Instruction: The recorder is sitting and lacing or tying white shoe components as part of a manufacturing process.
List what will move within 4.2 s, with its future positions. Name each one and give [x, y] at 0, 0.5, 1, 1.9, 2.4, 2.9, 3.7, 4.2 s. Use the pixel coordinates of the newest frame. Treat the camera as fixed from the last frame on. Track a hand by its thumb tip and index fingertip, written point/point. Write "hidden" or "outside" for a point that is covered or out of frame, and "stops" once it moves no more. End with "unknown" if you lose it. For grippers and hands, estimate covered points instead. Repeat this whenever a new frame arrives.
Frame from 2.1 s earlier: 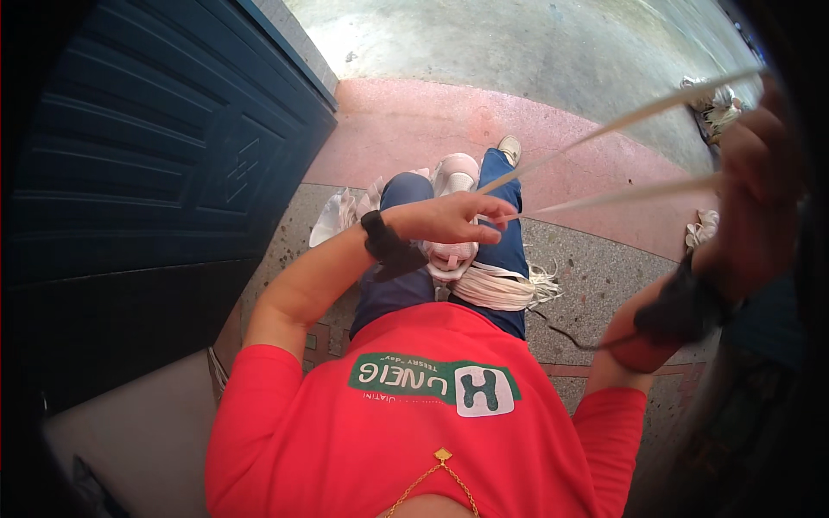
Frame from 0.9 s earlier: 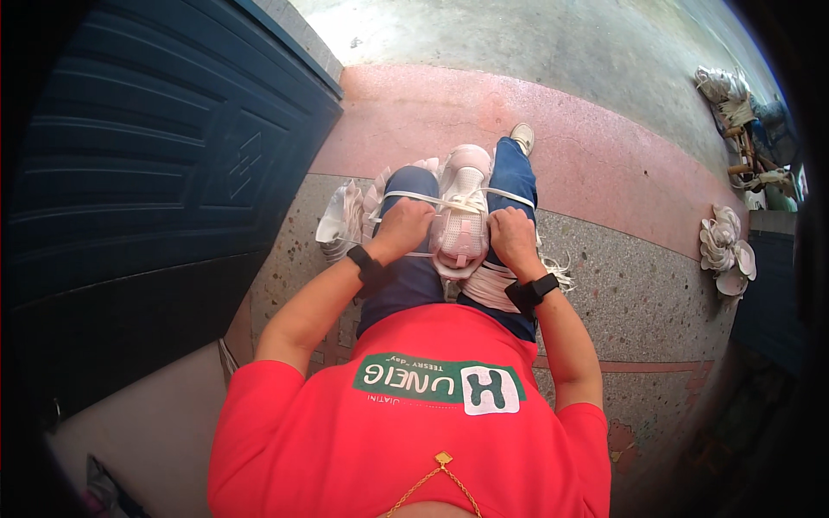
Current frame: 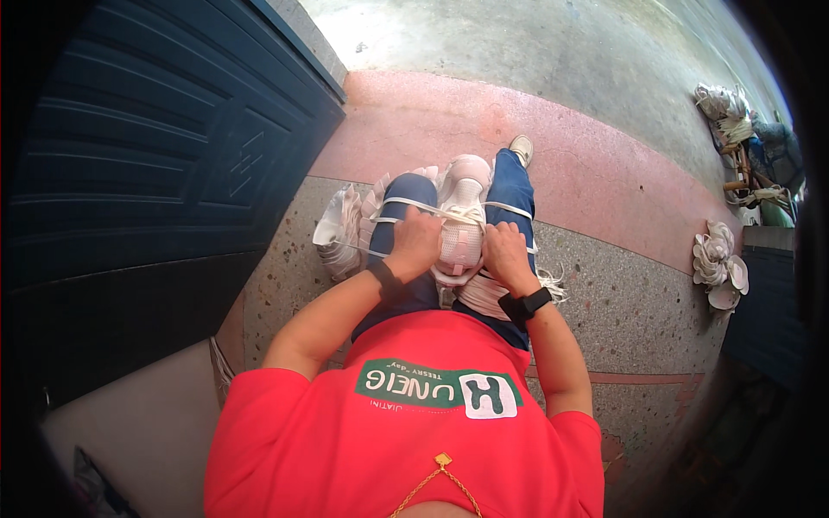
flat white shoelace: [462, 214] [477, 214] [491, 207] [467, 217] [486, 229] [499, 233] [468, 220] [468, 218]
left hand: [443, 235]/[436, 232] [464, 212]/[456, 208] [487, 210]/[482, 206] [437, 213]/[442, 194] [450, 211]/[453, 204] [466, 231]/[462, 232] [452, 227]/[452, 227] [451, 239]/[448, 238]
right hand: [485, 242]/[489, 237] [488, 240]/[485, 232] [497, 231]/[495, 224] [450, 233]/[455, 231] [736, 283]/[727, 297] [707, 261]/[697, 257] [487, 249]/[495, 256] [487, 241]/[494, 221]

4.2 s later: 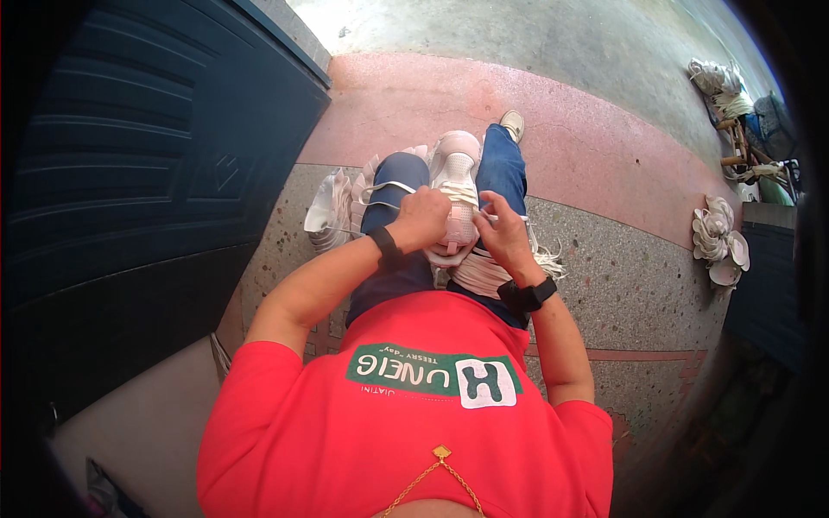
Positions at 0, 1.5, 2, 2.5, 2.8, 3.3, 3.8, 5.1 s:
flat white shoelace: [457, 194] [459, 193] [464, 192] [448, 186] [448, 187] [445, 189] [437, 202] [455, 198]
left hand: [441, 217]/[437, 216] [451, 214]/[457, 191] [466, 112]/[476, 113] [360, 24]/[371, 28] [393, 114]/[392, 97] [435, 220]/[435, 214] [311, 199]/[307, 196] [442, 207]/[454, 190]
right hand: [478, 217]/[484, 196] [464, 220]/[465, 190] [503, 181]/[502, 179] [468, 211]/[470, 214] [465, 211]/[467, 216] [462, 208]/[457, 196] [467, 195]/[466, 172] [464, 208]/[471, 216]

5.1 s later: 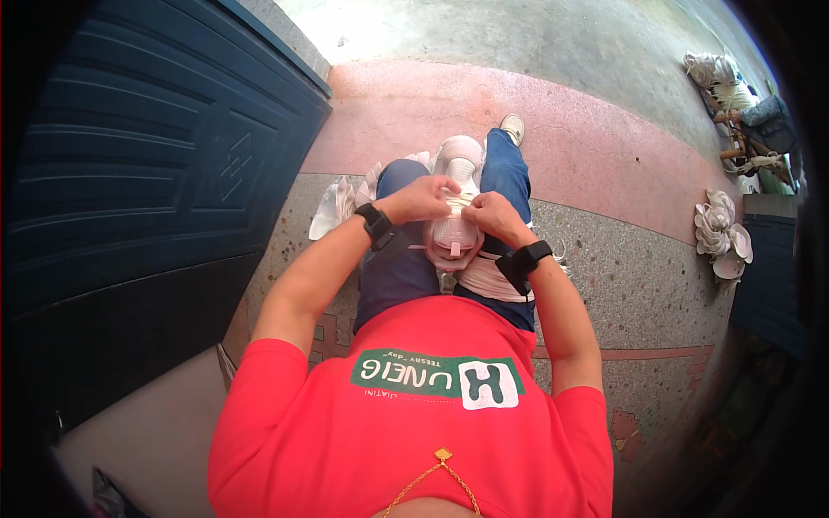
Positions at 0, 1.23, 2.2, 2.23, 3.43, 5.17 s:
left hand: [446, 212]/[458, 195] [423, 238]/[418, 234] [371, 212]/[371, 198] [379, 214]/[383, 200] [423, 214]/[421, 215] [428, 210]/[423, 211]
right hand: [468, 212]/[475, 219] [483, 214]/[482, 204] [519, 220]/[531, 209] [518, 223]/[528, 212] [485, 220]/[488, 220] [467, 211]/[467, 211]

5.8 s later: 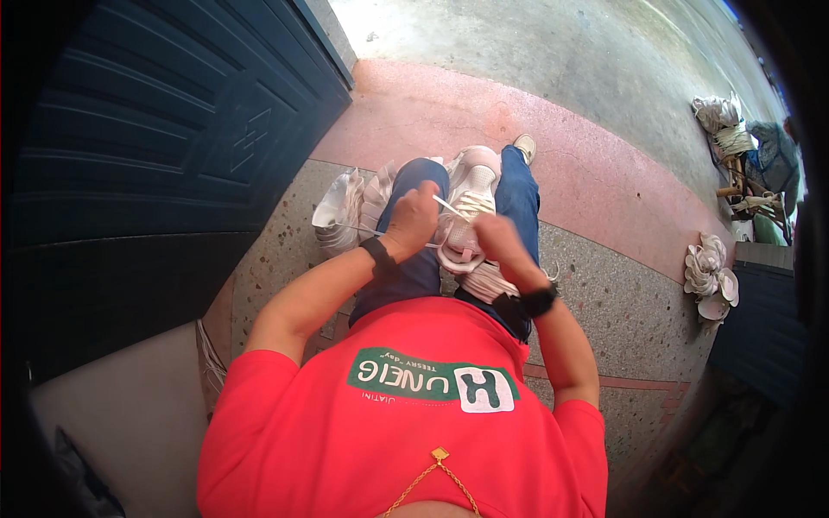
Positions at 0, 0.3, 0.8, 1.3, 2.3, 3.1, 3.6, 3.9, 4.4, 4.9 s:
pink and white shoe upper: [469, 210] [473, 210] [477, 211] [477, 211] [472, 210] [471, 208] [454, 191] stops
flat white shoelace: [468, 208] [491, 213] [520, 206] [475, 214] [469, 215] [471, 214] [487, 212] stops
pink and white shoe upper: [334, 205] [334, 205] [334, 205] [334, 205] [334, 205] [334, 205] [334, 205] [334, 205] [335, 203] [314, 207]
left hand: [436, 204]/[435, 196] [453, 227]/[454, 212] [504, 215]/[504, 226] [381, 138]/[384, 150] [438, 224]/[432, 227] [447, 239]/[446, 233] [484, 201]/[483, 201] [363, 165]/[363, 162] [330, 229]/[328, 233] [313, 247]/[311, 242]
right hand: [481, 224]/[483, 233] [650, 226]/[634, 244] [647, 205]/[634, 219] [643, 220]/[637, 231] [499, 235]/[499, 237] [494, 244]/[493, 239] [501, 206]/[502, 204] [521, 214]/[530, 202] [518, 241]/[519, 226] [408, 220]/[408, 211]

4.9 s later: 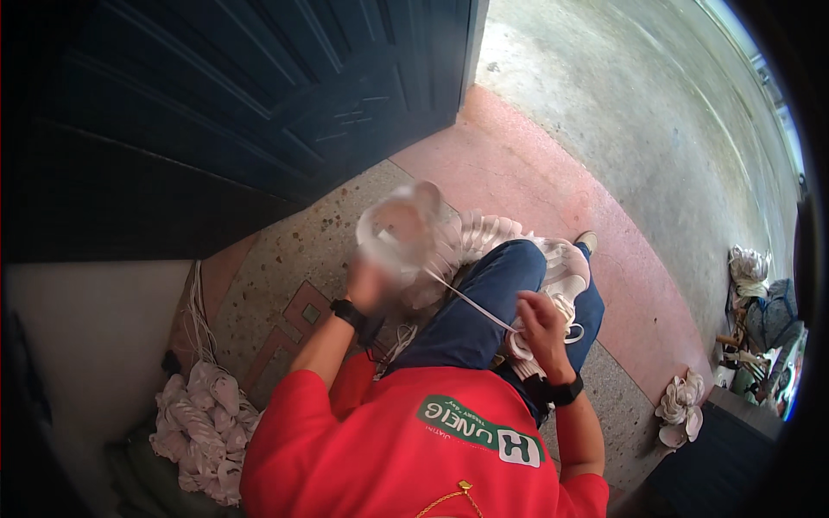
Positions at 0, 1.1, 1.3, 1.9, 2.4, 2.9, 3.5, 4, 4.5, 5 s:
pink and white shoe upper: [399, 231] [577, 332] [570, 341] [552, 340] [556, 344] [574, 360] [573, 359] [544, 359] [572, 362] [578, 345]
left hand: [379, 270]/[376, 261] [489, 297]/[484, 297] [481, 321]/[463, 326] [502, 324]/[498, 314] [523, 321]/[520, 313] [587, 275]/[587, 258] [547, 321]/[551, 305] [487, 328]/[471, 321] [517, 349]/[517, 337] [530, 339]/[525, 316]
right hand: [520, 309]/[520, 297] [593, 332]/[585, 306] [592, 342]/[582, 317] [571, 337]/[567, 324] [577, 336]/[575, 323] [576, 332]/[582, 314] [592, 344]/[583, 337] [561, 335]/[553, 327] [579, 359]/[599, 348] [555, 363]/[570, 348]

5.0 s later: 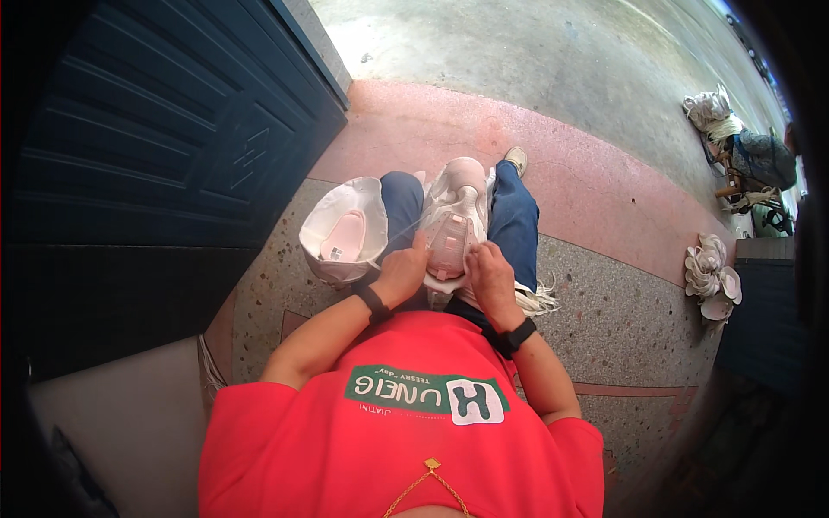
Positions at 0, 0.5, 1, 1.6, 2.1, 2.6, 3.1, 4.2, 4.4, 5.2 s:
pink and white shoe upper: [453, 231] [453, 223] [449, 218] [461, 210] stops
flat white shoelace: hidden hidden hidden [487, 271] [532, 225] [580, 198] [515, 238] [523, 241] [523, 242] [519, 233]
left hand: [429, 254]/[417, 236] [437, 241]/[425, 240] [406, 253]/[403, 243] [467, 262]/[468, 259] [527, 239]/[519, 245] [489, 208]/[484, 222] [459, 233]/[463, 231] [462, 210]/[455, 206] [464, 209]/[457, 205] [457, 209]/[457, 193]
right hand: [467, 266]/[476, 246] [471, 251]/[476, 230] [482, 258]/[484, 244] [500, 274]/[501, 276] [539, 235]/[539, 227] [673, 213]/[672, 212] [461, 231]/[459, 233] [483, 214]/[482, 210] [483, 214]/[482, 212] [471, 212]/[468, 201]

